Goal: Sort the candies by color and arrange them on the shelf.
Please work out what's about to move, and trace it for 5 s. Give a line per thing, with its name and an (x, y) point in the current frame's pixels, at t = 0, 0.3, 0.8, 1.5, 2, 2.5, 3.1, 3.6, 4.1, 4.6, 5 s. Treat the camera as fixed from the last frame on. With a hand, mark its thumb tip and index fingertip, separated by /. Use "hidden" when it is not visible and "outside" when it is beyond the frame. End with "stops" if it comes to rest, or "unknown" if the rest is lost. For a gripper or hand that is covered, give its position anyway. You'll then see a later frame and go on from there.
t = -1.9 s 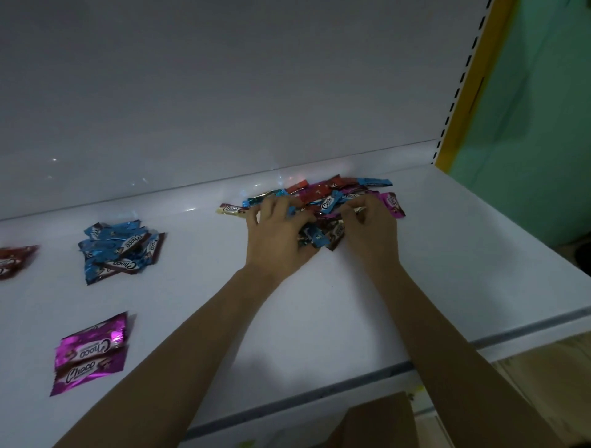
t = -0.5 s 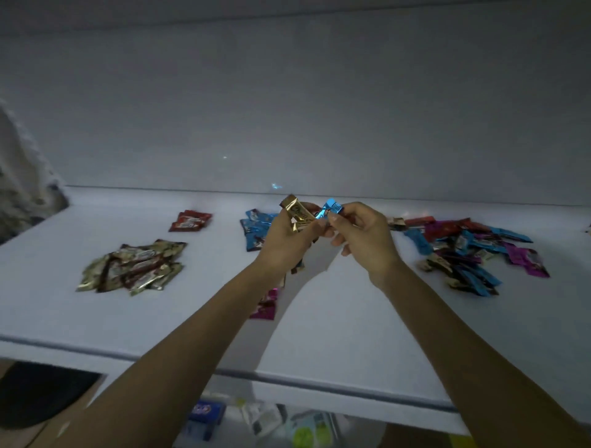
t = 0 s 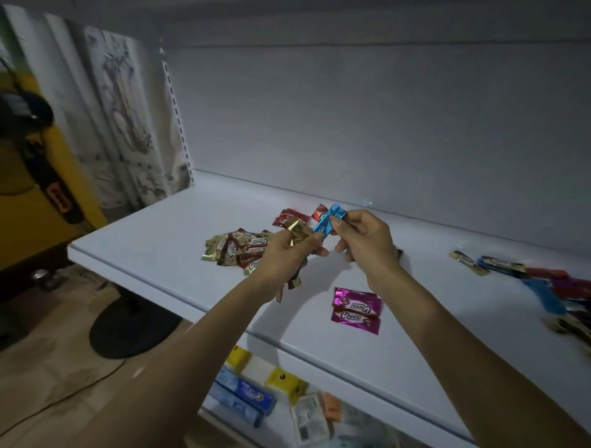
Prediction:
handful of mixed candies: (295, 242) (248, 235) (224, 230) (287, 248) (312, 264) (303, 271) (238, 264) (252, 248) (247, 256) (273, 242) (316, 235)
red Choco candy: (319, 213) (300, 214) (288, 224) stops
blue Choco candy: (329, 220) (275, 211) (250, 210) (350, 222) (367, 239) hidden hidden hidden hidden hidden hidden
gold Choco candy: (297, 231) (246, 223) (221, 219) (285, 233) (325, 237) (332, 231) (283, 265) hidden hidden hidden hidden
blue Choco candy: hidden hidden hidden hidden hidden hidden (240, 260) (255, 246) (250, 230) (278, 215) (360, 213)
left hand: (319, 231)/(322, 237) (265, 222)/(269, 230) (238, 218)/(245, 228) (299, 231)/(300, 244) (322, 240)/(331, 248) (318, 241)/(326, 232) (236, 227)/(247, 222) (251, 226)/(260, 227) (243, 227)/(252, 230) (258, 212)/(282, 213) (307, 212)/(315, 211)
right hand: (336, 218)/(336, 217) (313, 220)/(312, 215) (296, 220)/(303, 216) (357, 205)/(350, 213) (380, 238)/(379, 236) (333, 229)/(331, 229) (278, 249)/(280, 251) (247, 259)/(248, 234) (244, 234)/(237, 232) (275, 213)/(265, 219) (364, 211)/(353, 222)

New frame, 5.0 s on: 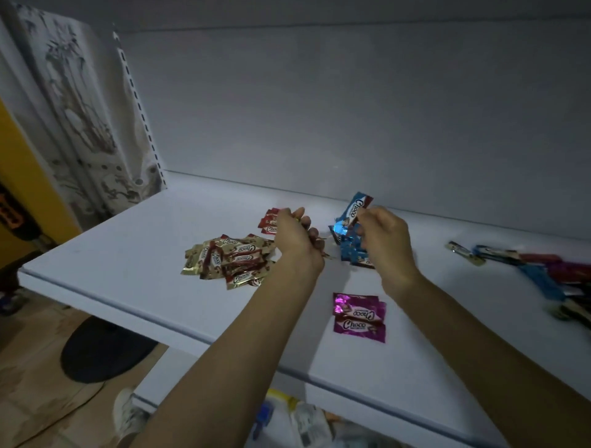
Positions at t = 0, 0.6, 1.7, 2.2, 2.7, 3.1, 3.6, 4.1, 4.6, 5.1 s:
handful of mixed candies: (309, 238) (320, 244) (163, 279) (171, 267) (178, 268) hidden hidden hidden hidden hidden
blue Choco candy: (354, 211) (375, 267) (380, 272) stops
left hand: (297, 213)/(306, 213) (314, 215)/(328, 212) (143, 244)/(152, 235) (150, 242)/(156, 227) (181, 266)/(175, 259) (205, 279)/(219, 269) (250, 261)/(252, 235) (532, 313)/(522, 267) outside outside
right hand: (361, 209)/(350, 222) (352, 217)/(356, 233) (154, 278)/(177, 288) (231, 259)/(231, 249) (214, 265)/(219, 255) (240, 253)/(239, 255) (282, 261)/(281, 239) (537, 316)/(549, 301) outside outside

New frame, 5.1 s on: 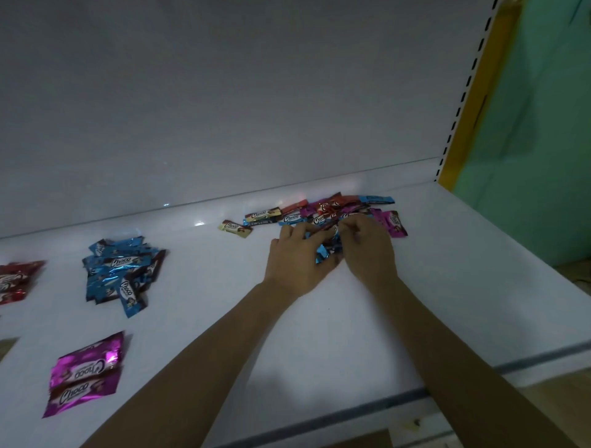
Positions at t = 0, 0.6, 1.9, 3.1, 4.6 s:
handful of blue, pink and gold candies: (327, 246) (301, 240) outside outside outside
blue Choco candy: hidden hidden (18, 251) (169, 243) (169, 243)
red Choco candy: hidden hidden hidden (30, 265) outside
magenta Choco candy: hidden (310, 230) outside outside outside
gold Choco candy: hidden hidden hidden (8, 368) outside
left hand: (341, 253)/(331, 229) (301, 240)/(303, 237) outside outside outside
right hand: (345, 223)/(341, 227) (317, 240)/(314, 228) outside (10, 278)/(17, 289) outside

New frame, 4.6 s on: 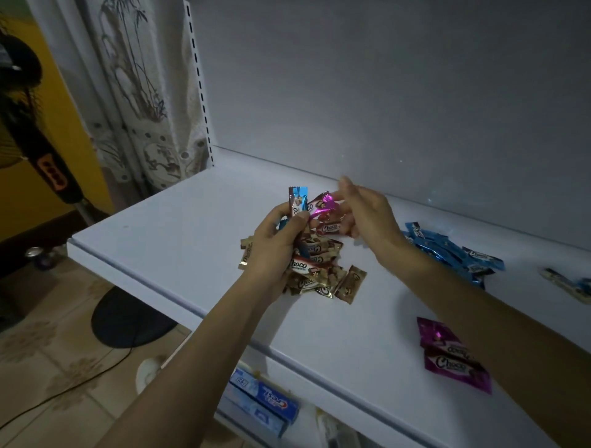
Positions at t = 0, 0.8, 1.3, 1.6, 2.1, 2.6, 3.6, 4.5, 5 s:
handful of blue, pink and gold candies: (303, 231) (413, 313) (402, 302) (388, 278) (336, 244) (233, 235) (249, 249) (404, 256) (421, 263)
magenta Choco candy: (322, 206) (490, 341) (472, 351) hidden hidden hidden hidden (481, 346) (481, 346)
gold Choco candy: (305, 268) (417, 363) (413, 350) (416, 320) (359, 274) (280, 225) hidden hidden hidden
blue Choco candy: (297, 201) (416, 275) (404, 265) (376, 246) (323, 218) (217, 214) (250, 242) (435, 285) (455, 279)
left hand: (305, 212)/(310, 206) (421, 282)/(424, 288) (409, 271)/(413, 273) (384, 255)/(392, 260) (337, 229)/(343, 230) (224, 220)/(230, 222) (260, 237)/(261, 215) (390, 219)/(411, 236) (417, 232)/(428, 254)
right hand: (340, 181)/(331, 201) (481, 322)/(474, 325) (479, 327)/(492, 319) (428, 326)/(432, 323) (362, 253)/(364, 259) (292, 212)/(282, 209) (266, 218)/(262, 217) (414, 254)/(408, 252) (446, 239)/(435, 248)

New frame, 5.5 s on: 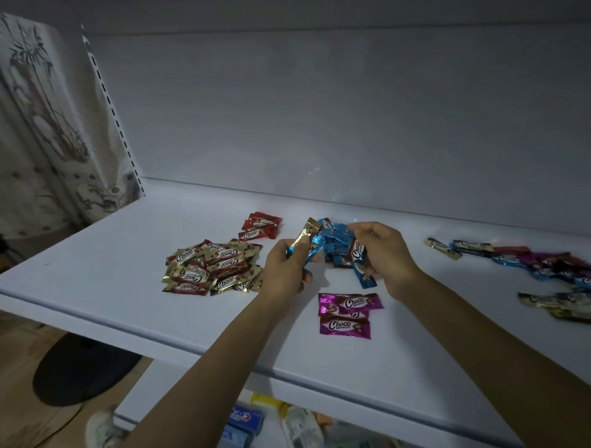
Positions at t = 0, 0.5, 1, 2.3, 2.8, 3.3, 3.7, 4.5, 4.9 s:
blue Choco candy: (358, 251) (357, 234) hidden hidden hidden hidden hidden hidden hidden
blue Choco candy: (309, 248) (294, 249) (303, 255) (359, 262) (357, 264) hidden hidden hidden hidden
gold Choco candy: (306, 235) (305, 233) (316, 240) (315, 239) (320, 245) (318, 248) (229, 283) hidden hidden
left hand: (306, 235)/(309, 243) (309, 245)/(308, 247) (320, 249)/(313, 253) (312, 244)/(317, 248) (319, 249)/(321, 255) (301, 247)/(313, 264) (205, 283)/(214, 265) (414, 287)/(405, 233) (539, 335)/(513, 277)
right hand: (357, 226)/(348, 224) (357, 230)/(365, 227) (322, 244)/(325, 248) (350, 250)/(354, 246) (347, 273)/(363, 269) (327, 238)/(323, 230) (248, 283)/(246, 284) (402, 286)/(422, 241) (570, 329)/outside

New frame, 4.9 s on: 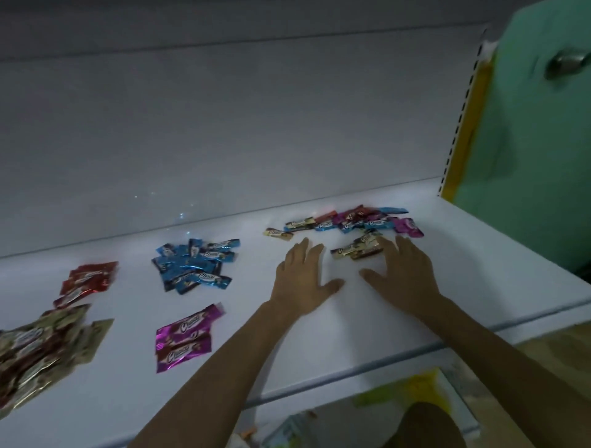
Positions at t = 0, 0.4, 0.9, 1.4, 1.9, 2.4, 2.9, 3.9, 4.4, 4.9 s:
handful of gold and blue candies: (356, 245) (355, 235) (335, 238) (352, 238) (340, 233) (332, 227) (304, 221) (136, 261) (121, 282) (129, 278)
blue Choco candy: hidden hidden hidden hidden hidden hidden hidden (144, 246) (182, 248) hidden
left hand: (342, 279)/(320, 241) (324, 235)/(289, 218) (353, 239)/(332, 226) (367, 251)/(349, 219) (338, 231)/(337, 220) (336, 228)/(330, 212) (307, 216)/(310, 216) (113, 246)/(149, 238) (101, 264)/(130, 258) (123, 256)/(144, 255)
right hand: (359, 266)/(380, 232) (347, 239)/(371, 208) (348, 233)/(344, 227) (370, 220)/(360, 219) (362, 225)/(353, 219) (350, 227)/(354, 227) (315, 246)/(308, 217) (142, 241)/(134, 241) (180, 235)/(182, 239) (127, 284)/(120, 265)

